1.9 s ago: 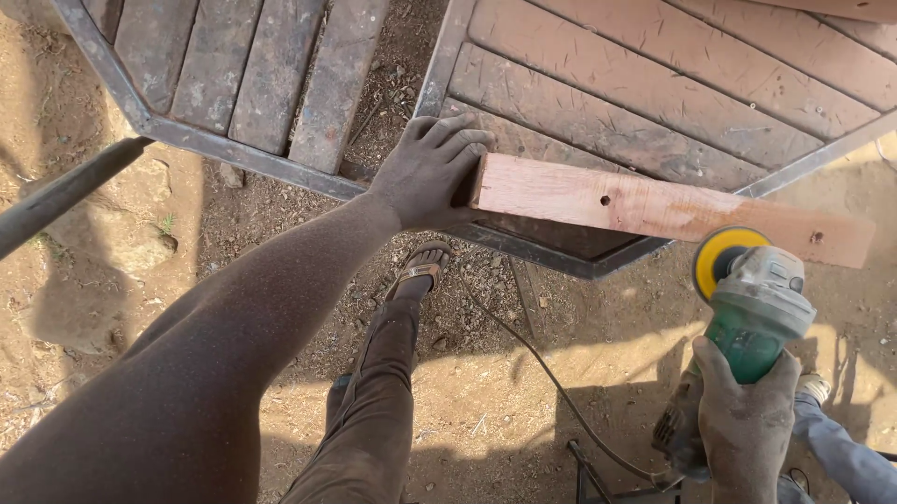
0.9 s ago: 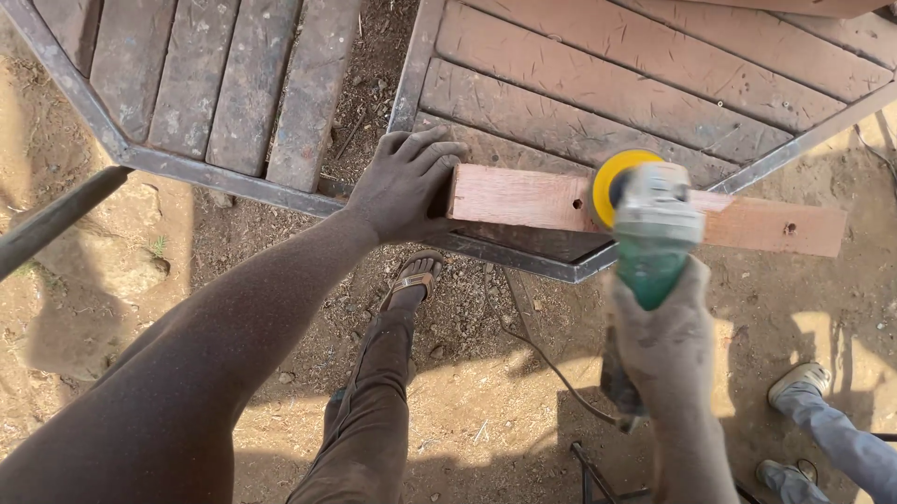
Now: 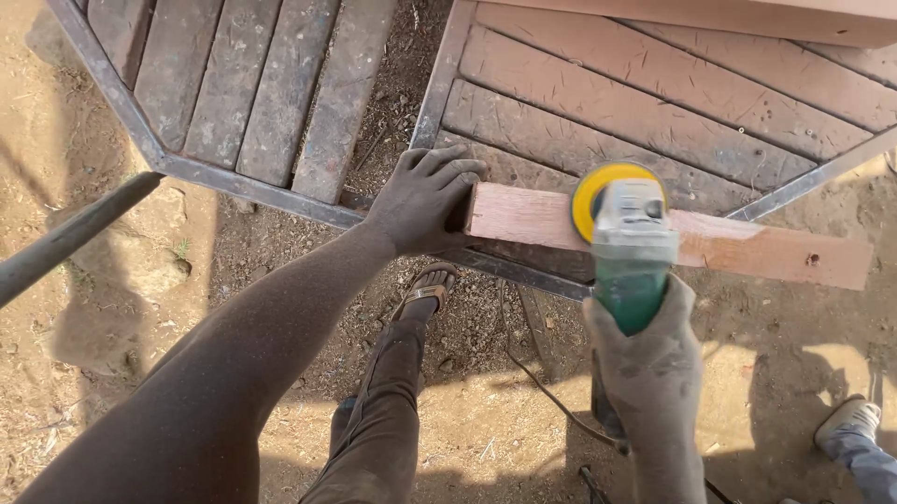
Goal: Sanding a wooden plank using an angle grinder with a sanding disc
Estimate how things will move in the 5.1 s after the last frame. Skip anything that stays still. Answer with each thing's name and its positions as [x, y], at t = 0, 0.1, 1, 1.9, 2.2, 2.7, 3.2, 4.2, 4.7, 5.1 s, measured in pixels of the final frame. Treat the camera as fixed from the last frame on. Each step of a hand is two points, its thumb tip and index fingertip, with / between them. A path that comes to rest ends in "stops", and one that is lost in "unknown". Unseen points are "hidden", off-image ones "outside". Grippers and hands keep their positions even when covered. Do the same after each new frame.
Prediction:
green angle grinder with yellow sanding disc: [632, 269] [572, 252] [539, 287] [597, 285] [768, 313] [627, 273] [802, 324] [865, 339] [760, 337] [813, 340]
left hand: [470, 242]/[484, 176] [475, 240]/[484, 178] [481, 238]/[484, 176] [468, 229]/[482, 174] [474, 233]/[485, 174] [466, 230]/[481, 172] [471, 233]/[489, 171] [550, 171]/[544, 178] stops
right hand: [589, 303]/[654, 287] [538, 294]/[611, 255] [504, 326]/[568, 290] [571, 330]/[635, 286] [725, 340]/[783, 329] [597, 319]/[673, 282] [756, 350]/[805, 358] [819, 361]/[873, 369] [743, 374]/[781, 357] [780, 361]/[829, 362]

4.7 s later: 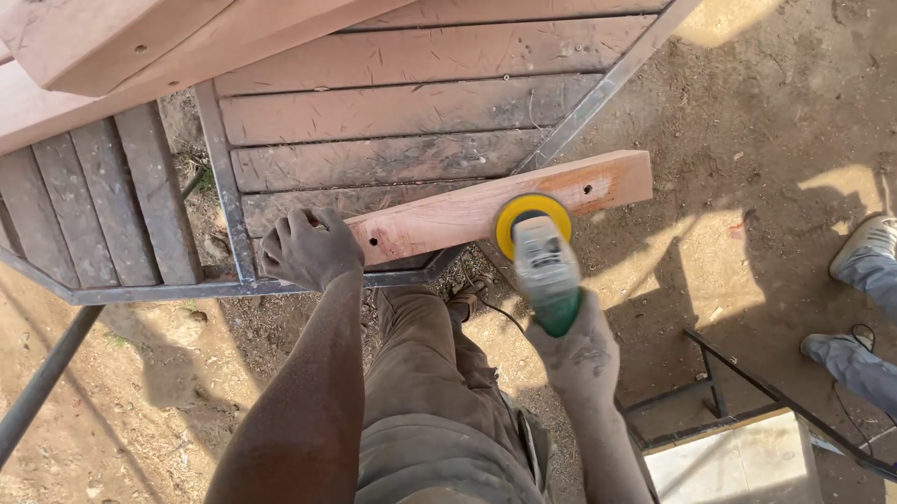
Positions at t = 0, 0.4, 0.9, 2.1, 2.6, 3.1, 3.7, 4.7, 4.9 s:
green angle grinder with yellow sanding disc: [549, 283] [596, 271] [630, 260] [630, 272] [697, 261] [508, 273] [571, 262] [483, 262] [619, 232]
right hand: [534, 322]/[571, 294] [567, 300]/[612, 287] [598, 289]/[644, 274] [597, 295]/[637, 287] [653, 290]/[702, 294] [502, 317]/[542, 272] [542, 294]/[584, 278] [483, 309]/[519, 259] [586, 272]/[634, 254]

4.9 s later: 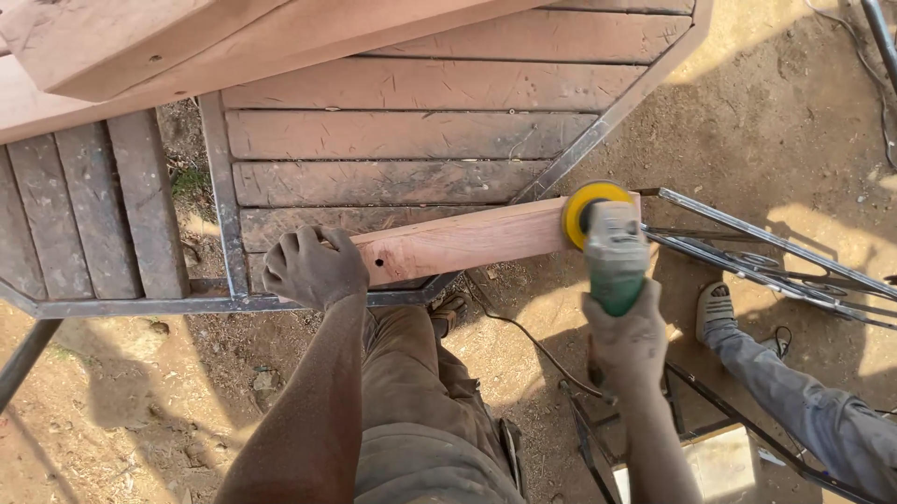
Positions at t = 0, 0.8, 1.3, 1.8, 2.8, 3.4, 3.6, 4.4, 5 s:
green angle grinder with yellow sanding disc: [615, 266] [617, 283] [561, 297] [693, 294] [642, 286] [579, 287] [577, 286] [519, 316] [567, 419]
left hand: [322, 233]/[321, 241] [321, 233]/[320, 236] [320, 234]/[318, 239] [321, 233]/[320, 237] [325, 234]/[321, 239] [294, 277]/[287, 265] [276, 286]/[289, 280] [305, 289]/[299, 273] [423, 311]/[404, 230]
right hand: [584, 301]/[628, 286] [587, 318]/[631, 306] [538, 332]/[571, 313] [653, 317]/[692, 326] [603, 310]/[649, 306] [543, 318]/[592, 312] [537, 308]/[590, 311] [486, 347]/[538, 339] [517, 443]/[552, 432]

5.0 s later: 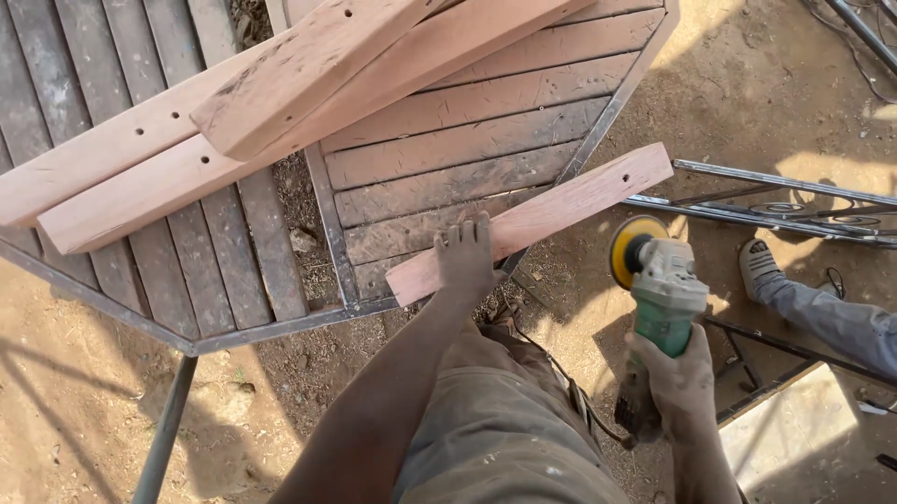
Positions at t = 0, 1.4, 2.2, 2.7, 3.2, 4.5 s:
green angle grinder with yellow sanding disc: [664, 308] [466, 243] [515, 242] [450, 230] [572, 172] [438, 247]
short reddish wooden plank with drilled holes: [533, 221] [505, 179] stops
left hand: [510, 276]/[481, 211] [304, 222]/[344, 216] [313, 218]/[352, 216] [306, 229]/[357, 217] [307, 235]/[359, 220] [300, 251]/[359, 229]
right hand: [630, 335]/[654, 328] [471, 279]/[489, 243] [507, 275]/[532, 245] [452, 261]/[474, 230] [550, 209]/[595, 195] [439, 280]/[460, 242]

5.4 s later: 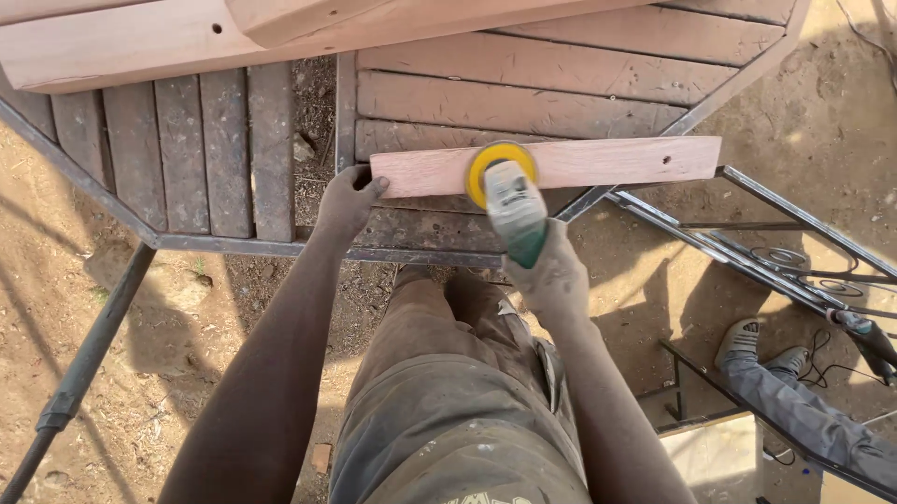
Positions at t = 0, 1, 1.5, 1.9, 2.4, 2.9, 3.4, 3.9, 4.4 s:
green angle grinder with yellow sanding disc: [519, 224] [704, 235] [681, 229] [665, 237] [671, 248] [783, 241] [761, 311] [742, 315] [704, 262]
short reddish wooden plank with drilled holes: [549, 164] [548, 167] [552, 169] [561, 171] [548, 173] [555, 170] [558, 183] [545, 209] [570, 192]
left hand: [394, 182]/[375, 170] [537, 177]/[498, 157] [553, 170]/[503, 143] [546, 201]/[525, 153] [537, 169]/[496, 143] [551, 147]/[506, 131] [549, 192]/[515, 170] [525, 235]/[533, 185] [443, 205]/[417, 195]
right hand: [504, 259]/[539, 231] [654, 258]/[694, 251] [653, 250]/[681, 246] [645, 265]/[667, 255] [646, 261]/[672, 260] [759, 238]/[760, 254] [734, 318]/[743, 321] [715, 330]/[721, 327] [670, 277]/[697, 273]

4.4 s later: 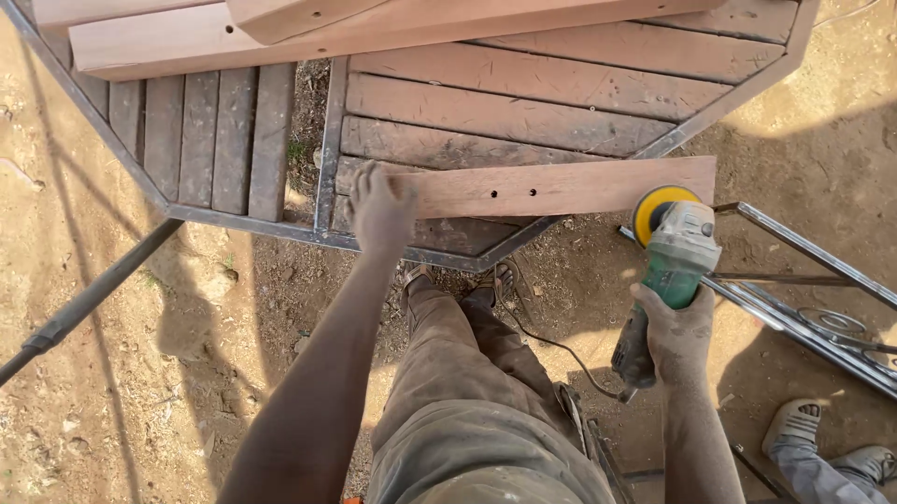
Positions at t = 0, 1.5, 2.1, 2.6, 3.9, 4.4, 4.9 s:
green angle grinder with yellow sanding disc: [674, 269] [394, 224] [454, 253] [580, 243] [682, 234] [681, 213] [709, 209]
short reddish wooden plank with drilled holes: [540, 190] [526, 190] [516, 191] [524, 190] [534, 192] [522, 192] [537, 189]
left hand: [410, 190]/[388, 180] [303, 197]/[369, 204] [303, 197]/[373, 206] [391, 220]/[368, 202] [495, 201]/[436, 192] [487, 203]/[428, 189] [501, 197]/[443, 189]
right hand: [634, 281]/[670, 283] [380, 259]/[418, 231] [431, 287]/[469, 265] [551, 274]/[595, 261] [643, 254]/[683, 258] [626, 236]/[662, 238] [658, 209]/[695, 229]

